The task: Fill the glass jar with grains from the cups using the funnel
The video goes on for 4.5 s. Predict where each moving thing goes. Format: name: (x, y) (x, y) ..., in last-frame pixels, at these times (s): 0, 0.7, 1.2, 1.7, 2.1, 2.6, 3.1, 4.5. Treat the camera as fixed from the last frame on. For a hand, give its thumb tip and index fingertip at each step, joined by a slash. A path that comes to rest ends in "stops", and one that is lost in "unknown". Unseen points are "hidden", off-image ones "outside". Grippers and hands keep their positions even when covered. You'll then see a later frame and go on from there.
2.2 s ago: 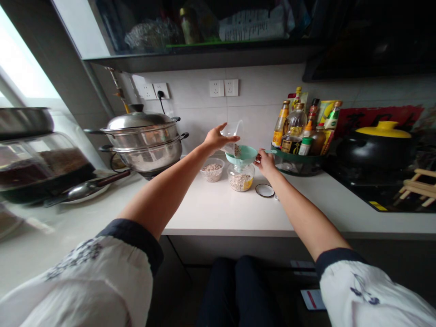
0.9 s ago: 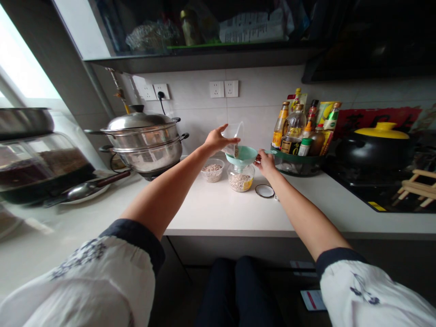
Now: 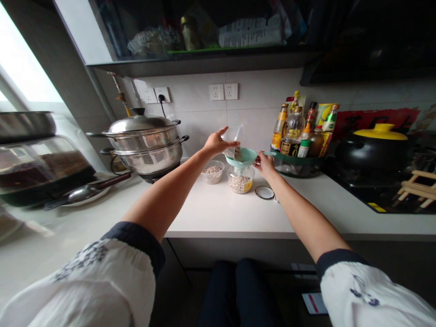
clear plastic cup: (232, 141) (231, 141) (231, 141) (231, 141) (230, 141) (227, 137) (225, 133) (228, 136)
left hand: (240, 144)/(227, 127) (240, 145)/(227, 127) (240, 146)/(228, 127) (240, 145)/(227, 127) (239, 144)/(225, 127) (231, 135)/(214, 127) (227, 127)/(211, 124) (232, 134)/(217, 124)

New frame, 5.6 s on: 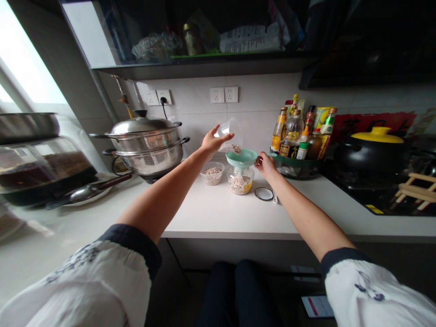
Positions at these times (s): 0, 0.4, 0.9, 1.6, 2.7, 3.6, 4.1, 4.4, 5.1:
clear plastic cup: (230, 136) (230, 137) (231, 137) (231, 141) (230, 142) (232, 142) (236, 142) (244, 140) (240, 143)
left hand: (234, 135)/(218, 124) (234, 135)/(219, 125) (236, 139)/(222, 126) (238, 147)/(227, 128) (237, 150)/(227, 129) (237, 151)/(229, 130) (240, 154)/(236, 129) (244, 156)/(245, 129) (241, 160)/(243, 133)

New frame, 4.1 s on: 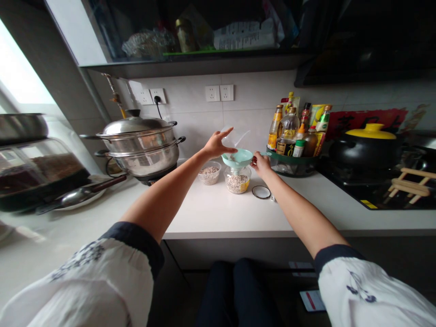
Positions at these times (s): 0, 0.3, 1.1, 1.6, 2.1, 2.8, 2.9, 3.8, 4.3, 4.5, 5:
clear plastic cup: (232, 141) (240, 138) (236, 142) (226, 130) (210, 136) (201, 149) (201, 149) (200, 160) (189, 167) (186, 172) (183, 183)
left hand: (236, 153)/(232, 128) (240, 155)/(241, 127) (238, 159)/(238, 132) (228, 137)/(211, 123) (200, 136)/(201, 137) (189, 151)/(193, 153) (188, 151)/(193, 153) (188, 160)/(193, 163) (177, 170)/(183, 173) (173, 173)/(177, 177) (170, 183)/(175, 186)

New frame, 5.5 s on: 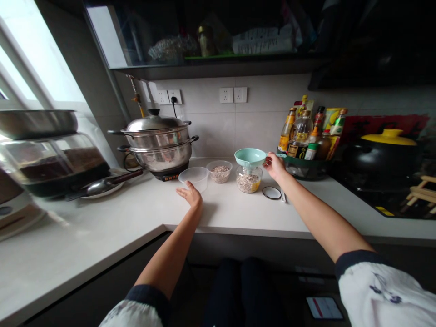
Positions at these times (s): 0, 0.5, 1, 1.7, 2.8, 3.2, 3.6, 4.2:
left hand: (186, 182)/(176, 183) (246, 172)/(229, 153) (255, 166)/(240, 149) (252, 160)/(242, 147) (218, 175)/(212, 175) (216, 171)/(207, 174) (217, 169)/(210, 173) (214, 172)/(205, 171)

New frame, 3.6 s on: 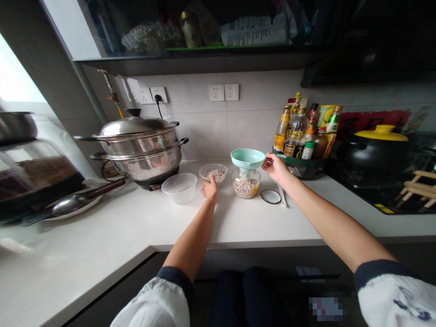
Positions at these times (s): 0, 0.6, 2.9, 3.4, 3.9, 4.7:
clear plastic cup: (213, 175) (214, 177) hidden (214, 166) (219, 149) (232, 144)

